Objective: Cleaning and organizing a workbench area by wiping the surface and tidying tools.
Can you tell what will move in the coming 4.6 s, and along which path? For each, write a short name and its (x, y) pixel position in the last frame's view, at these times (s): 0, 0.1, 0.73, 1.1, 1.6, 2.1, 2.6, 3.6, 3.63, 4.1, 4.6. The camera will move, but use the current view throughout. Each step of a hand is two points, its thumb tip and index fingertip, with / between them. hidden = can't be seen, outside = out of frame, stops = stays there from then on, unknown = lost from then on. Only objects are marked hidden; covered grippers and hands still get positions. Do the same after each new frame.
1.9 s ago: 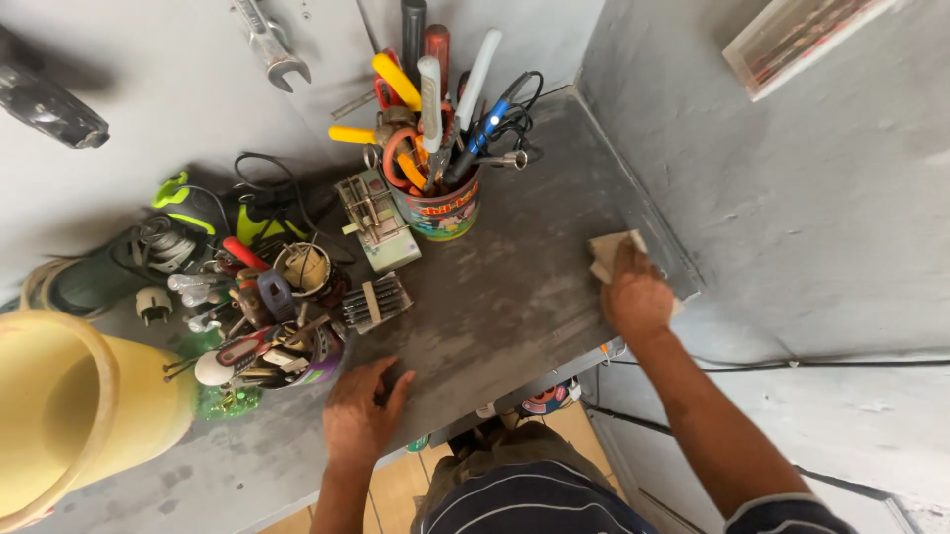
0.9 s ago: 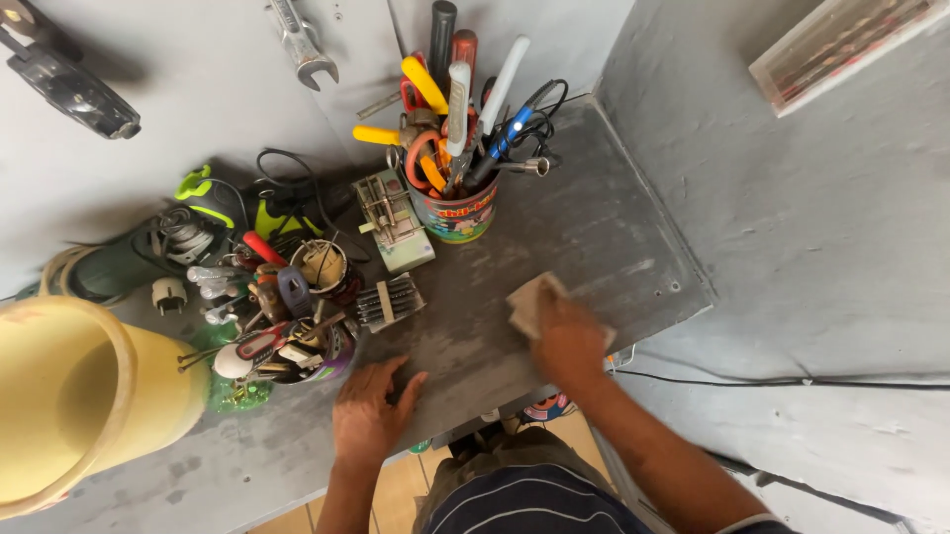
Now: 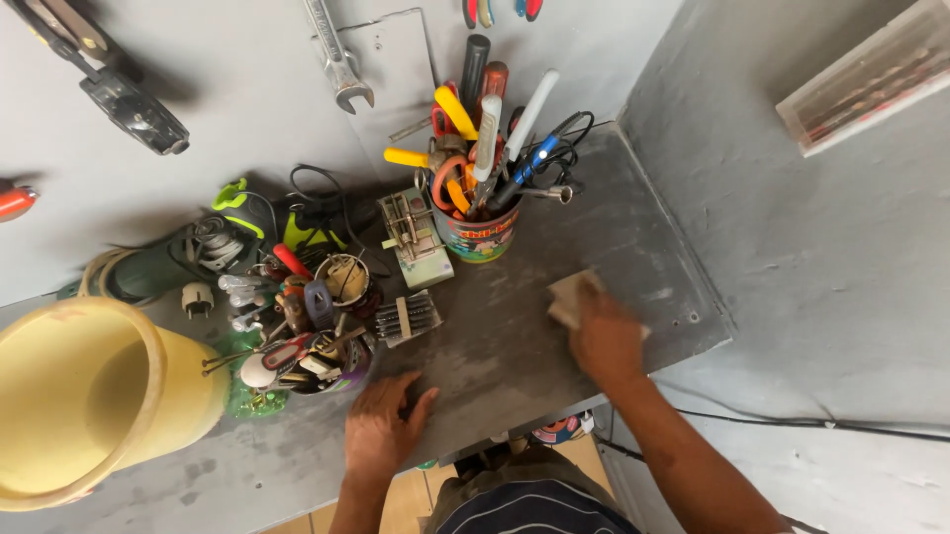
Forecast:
beige cleaning cloth: (577, 300) (546, 313) (535, 274) (473, 315) (491, 301) (679, 275) (488, 353) (481, 381) (504, 363) (508, 377) (496, 343)
left hand: (434, 393)/(415, 375) (436, 396)/(414, 377) (411, 405)/(393, 393) (378, 421)/(360, 411) (382, 418)/(363, 408) (384, 417)/(366, 408) (379, 412)/(364, 402) (360, 405)/(360, 398) stops
right hand: (580, 320)/(585, 282) (556, 332)/(550, 296) (529, 288)/(542, 248) (486, 341)/(471, 302) (499, 322)/(499, 296) (677, 285)/(692, 278) (495, 381)/(487, 331) (490, 392)/(471, 379) (517, 378)/(503, 358) (525, 410)/(511, 364) (487, 368)/(491, 327)

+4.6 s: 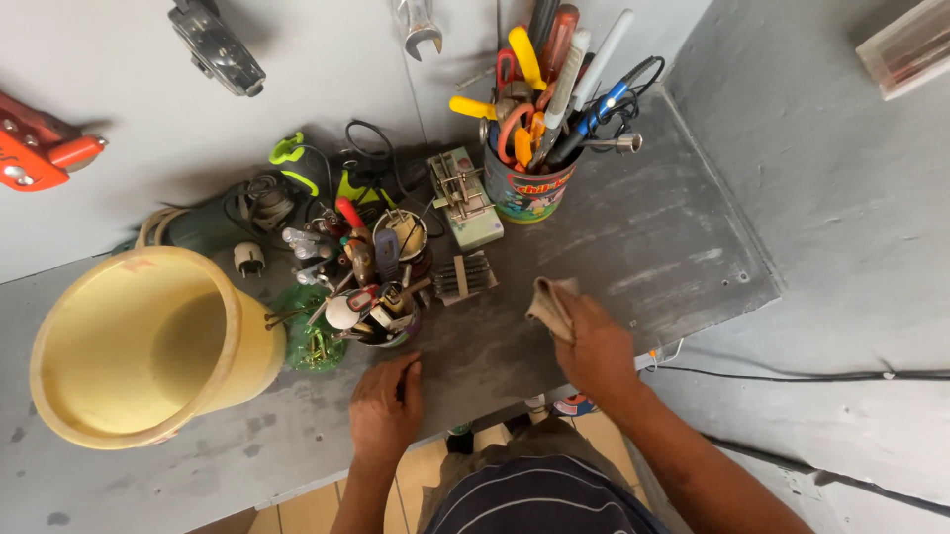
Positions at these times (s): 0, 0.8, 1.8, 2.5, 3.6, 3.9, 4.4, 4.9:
beige cleaning cloth: (552, 307) (635, 264) (467, 339) (599, 294) (587, 284) (591, 274) (658, 205) (624, 233)
left hand: (415, 366)/(413, 358) (418, 366)/(415, 358) (374, 388)/(372, 382) (378, 384)/(374, 378) (455, 358)/(439, 335) (458, 349)/(441, 324) stops
right hand: (543, 332)/(547, 291) (635, 273)/(644, 248) (475, 359)/(475, 324) (600, 319)/(598, 280) (588, 311)/(598, 272) (595, 274)/(593, 257) (647, 220)/(661, 191) (640, 216)/(641, 223)

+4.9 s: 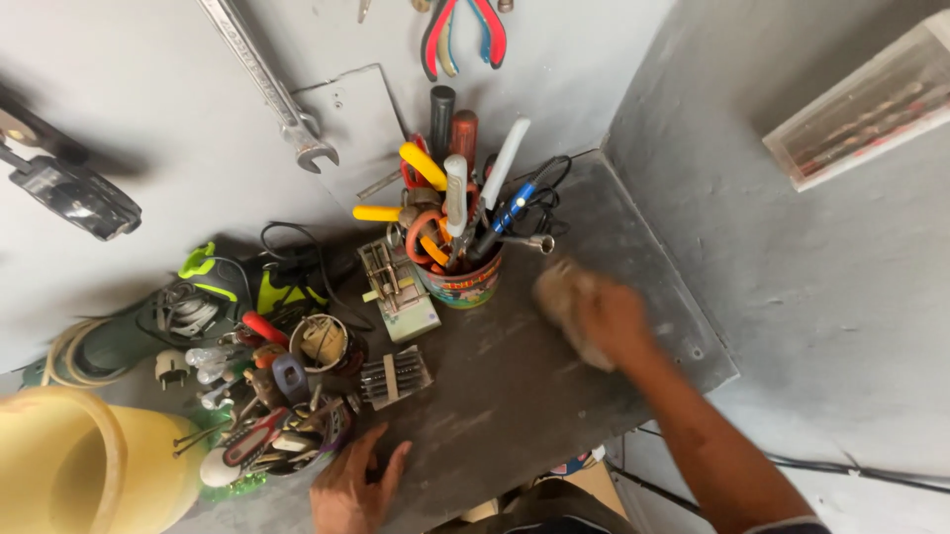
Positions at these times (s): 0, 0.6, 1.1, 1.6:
beige cleaning cloth: (567, 304) (572, 214) (535, 271) (639, 275)
right hand: (579, 287)/(583, 292) (546, 208)/(557, 184) (550, 286)/(520, 261) (639, 290)/(640, 260)

